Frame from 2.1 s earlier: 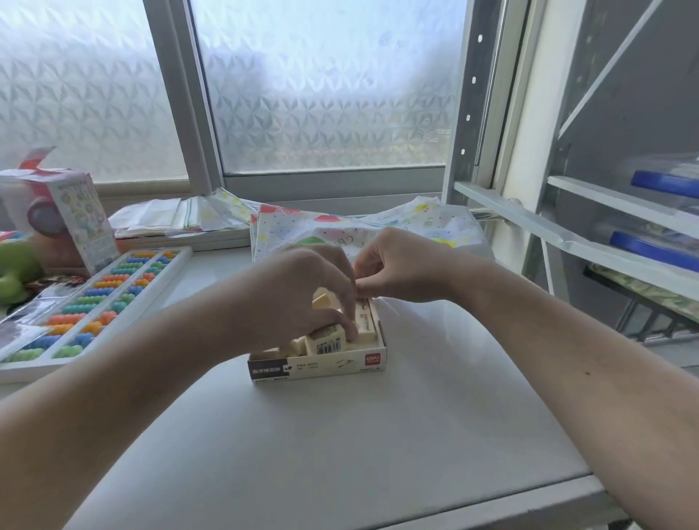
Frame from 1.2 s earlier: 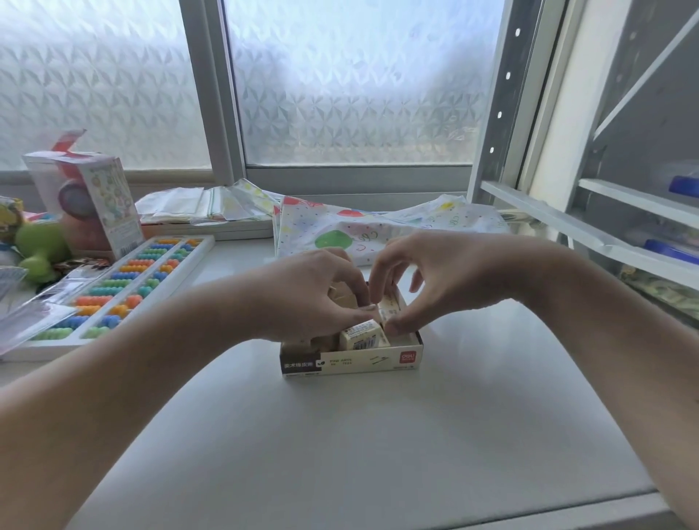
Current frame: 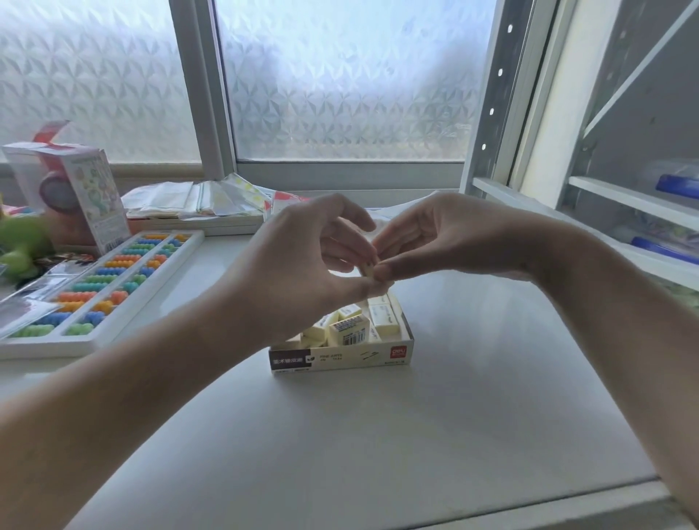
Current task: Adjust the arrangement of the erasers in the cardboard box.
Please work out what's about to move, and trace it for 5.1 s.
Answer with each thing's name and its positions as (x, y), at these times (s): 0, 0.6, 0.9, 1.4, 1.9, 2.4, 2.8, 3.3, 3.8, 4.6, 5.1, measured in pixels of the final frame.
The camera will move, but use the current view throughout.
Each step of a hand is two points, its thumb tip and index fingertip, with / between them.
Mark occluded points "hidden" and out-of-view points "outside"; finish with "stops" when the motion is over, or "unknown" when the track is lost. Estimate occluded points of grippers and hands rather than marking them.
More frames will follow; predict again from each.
cream wrapped eraser: (369, 269) (376, 296) (369, 305) (385, 303) (374, 333) stops
cream wrapped eraser: (348, 331) (336, 278) (336, 288) hidden hidden hidden hidden hidden hidden hidden hidden
cream wrapped eraser: hidden (364, 333) (364, 333) (364, 333) (361, 326) (358, 329) (359, 327) (353, 282) (373, 261) (369, 284) (352, 310)
cream wrapped eraser: hidden hidden hidden hidden hidden hidden hidden hidden hidden (338, 297) (323, 270)
left hand: (388, 291)/(375, 234) (352, 263)/(354, 258) (350, 281)/(352, 283) (356, 298)/(367, 318) (383, 333)/(374, 320) (374, 314)/(363, 314) (372, 322)/(363, 314) (361, 299)/(372, 271) (368, 293)/(363, 268) (356, 311)/(360, 288) (337, 280)/(338, 257)
right hand: (378, 276)/(358, 265) (369, 299)/(364, 291) (369, 309)/(369, 302) (388, 299)/(379, 304) (383, 338)/(376, 333) (370, 327)/(379, 321) (371, 333)/(373, 323) (366, 245)/(363, 256) (374, 252)/(361, 251) (360, 269)/(358, 272) (337, 304)/(353, 297)

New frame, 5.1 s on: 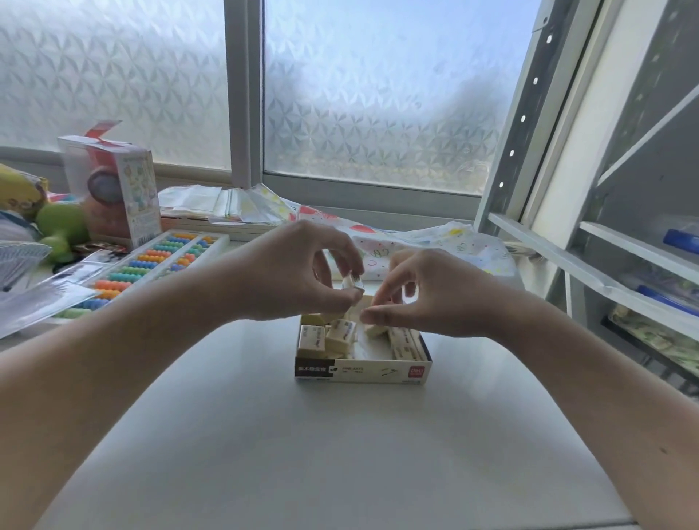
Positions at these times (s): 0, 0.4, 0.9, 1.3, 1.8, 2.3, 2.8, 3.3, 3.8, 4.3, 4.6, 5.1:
cream wrapped eraser: (375, 327) (373, 322) (371, 317) (371, 314) (371, 312) (370, 314) (370, 314) hidden hidden hidden hidden hidden
cream wrapped eraser: (351, 286) (351, 284) (347, 288) (350, 288) (350, 288) (363, 272) (369, 272) (386, 320) (381, 328) (378, 334) (383, 331) (386, 335)
left hand: (363, 297)/(366, 276) (362, 294)/(363, 275) (365, 299)/(364, 276) (368, 299)/(366, 280) (366, 300)/(367, 281) (367, 291)/(378, 245) (392, 297)/(392, 240) (386, 320)/(397, 309) (402, 333)/(393, 328) (392, 337)/(384, 321) (394, 340)/(371, 331) (402, 341)/(400, 339)
right hand: (360, 319)/(373, 314) (358, 345)/(367, 317) (361, 326)/(360, 314) (361, 332)/(357, 294) (363, 325)/(362, 307) (390, 271)/(373, 267) (375, 258)/(367, 247) (396, 257)/(388, 277) (376, 280)/(371, 287) (382, 291)/(376, 296) (381, 294)/(382, 298) (384, 294)/(386, 298)

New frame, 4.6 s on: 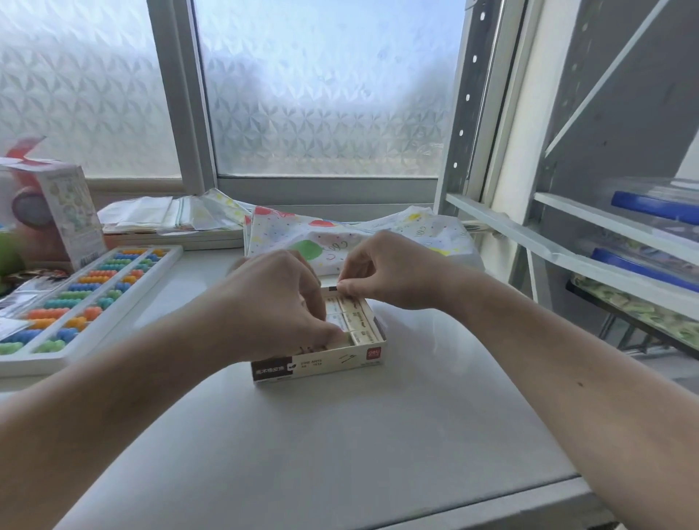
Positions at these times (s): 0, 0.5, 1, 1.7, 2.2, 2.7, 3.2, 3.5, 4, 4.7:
cream wrapped eraser: hidden hidden (307, 299) (315, 262) (322, 273) (345, 331) (343, 335) (337, 339) stops
cream wrapped eraser: hidden hidden hidden hidden hidden hidden hidden hidden (321, 334) (328, 260)
left hand: (349, 331)/(326, 326) (357, 332)/(354, 330) (331, 304)/(304, 299) (333, 285)/(341, 226) (340, 292)/(341, 257) (329, 337)/(344, 346) (320, 354)/(340, 344) (312, 352)/(322, 347) (318, 341)/(334, 331) (344, 286)/(333, 251)
right hand: (338, 286)/(341, 291) (341, 286)/(345, 291) (342, 286)/(346, 292) (329, 255)/(326, 269) (329, 266)/(319, 271) (351, 331)/(330, 319) (343, 333)/(334, 323) (333, 341)/(330, 331) (337, 343)/(338, 337) (323, 263)/(330, 269)

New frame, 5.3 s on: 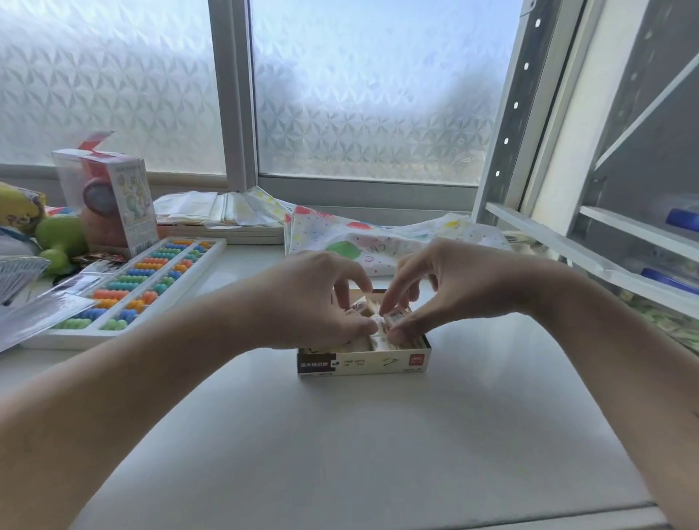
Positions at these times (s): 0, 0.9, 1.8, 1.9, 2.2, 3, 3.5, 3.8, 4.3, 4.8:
cream wrapped eraser: (362, 309) (368, 283) (349, 313) (348, 312) (347, 312) (354, 310) hidden hidden hidden hidden
cream wrapped eraser: (362, 337) (379, 341) (379, 341) (379, 341) (379, 341) (379, 341) (379, 341) (379, 341) (373, 340) (388, 302)
cream wrapped eraser: hidden hidden (344, 331) (344, 331) (344, 331) (345, 331) (353, 298) (367, 299) (354, 314) (355, 324)
left hand: (381, 323)/(377, 295) (358, 311)/(384, 269) (365, 313)/(354, 303) (359, 310)/(347, 306) (358, 305)/(333, 308) (362, 332)/(344, 324) (376, 307)/(360, 301) (378, 306)/(383, 294) (352, 324)/(378, 313) (370, 341)/(369, 328)
right hand: (387, 332)/(379, 315) (371, 264)/(380, 284) (373, 250)/(376, 287) (371, 258)/(378, 290) (375, 287)/(385, 305) (377, 290)/(389, 309) (365, 266)/(378, 291) (357, 284)/(370, 302) (371, 344)/(370, 333) (389, 303)/(389, 297)

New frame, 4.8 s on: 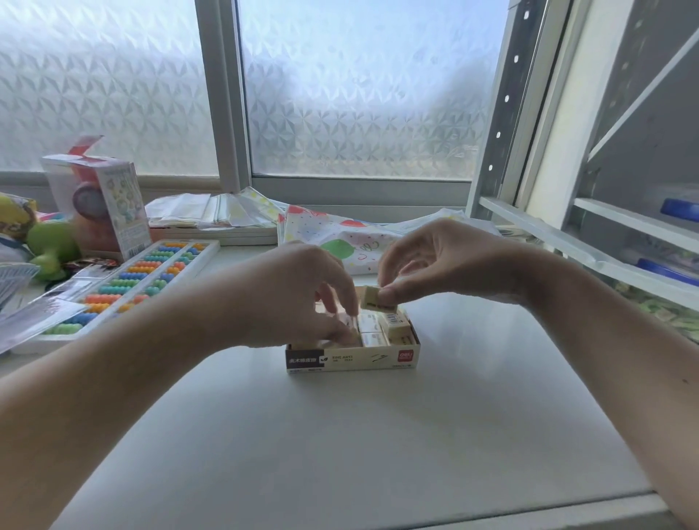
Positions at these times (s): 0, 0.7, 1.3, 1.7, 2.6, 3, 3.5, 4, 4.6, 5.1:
cream wrapped eraser: (394, 321) (394, 321) (394, 321) (394, 321) (394, 321) (394, 321) (394, 319) (395, 319) (379, 303) hidden
cream wrapped eraser: (379, 299) (377, 279) (374, 265) (351, 271) (345, 335) (349, 337) (351, 338) (357, 339) (356, 340) hidden
cream wrapped eraser: (309, 338) (309, 338) (309, 338) (309, 338) hidden hidden hidden hidden (310, 327) (371, 320)
left hand: (362, 338)/(360, 326) (365, 336)/(355, 297) (385, 302)/(361, 272) (387, 280)/(354, 266) (363, 348)/(361, 343) (360, 341)/(371, 330) (353, 336)/(369, 325) (358, 344)/(375, 323) (329, 309)/(320, 309) (378, 310)/(373, 304)
right hand: (379, 300)/(380, 294) (380, 274)/(361, 272) (374, 262)/(368, 260) (358, 268)/(380, 271) (371, 240)/(370, 270) (371, 289)/(373, 296) (381, 327)/(369, 311) (379, 326)/(368, 311) (372, 313)/(359, 285) (377, 271)/(375, 251)

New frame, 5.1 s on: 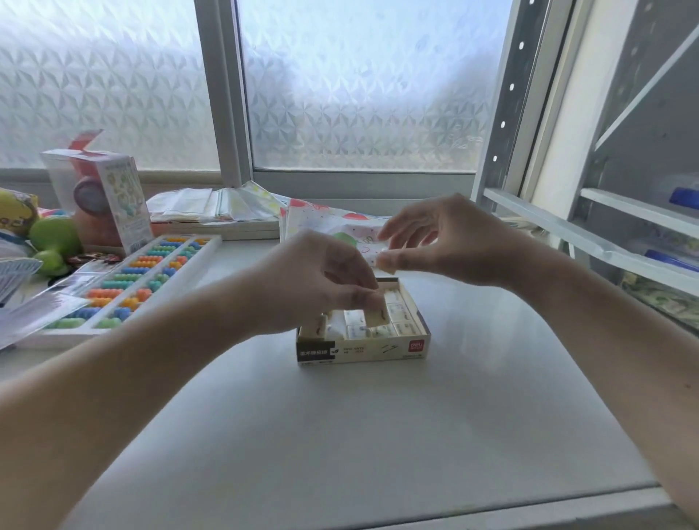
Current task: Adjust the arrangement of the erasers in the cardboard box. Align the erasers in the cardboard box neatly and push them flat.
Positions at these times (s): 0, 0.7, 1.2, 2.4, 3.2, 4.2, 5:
cream wrapped eraser: hidden (323, 298) (353, 262) (327, 298) (332, 300) hidden (332, 303)
cream wrapped eraser: hidden (313, 327) (313, 327) (313, 327) (313, 327) (320, 321) (361, 269)
left hand: (381, 302)/(376, 296) (344, 292)/(316, 299) (376, 269)/(361, 249) (339, 305)/(335, 301) (345, 299)/(345, 289) (330, 310)/(328, 310) (333, 303)/(321, 308)
right hand: (380, 263)/(378, 243) (378, 293)/(366, 279) (367, 247)/(368, 268) (375, 239)/(367, 258) (367, 279)/(366, 285) (308, 332)/(327, 322) (358, 269)/(365, 257)

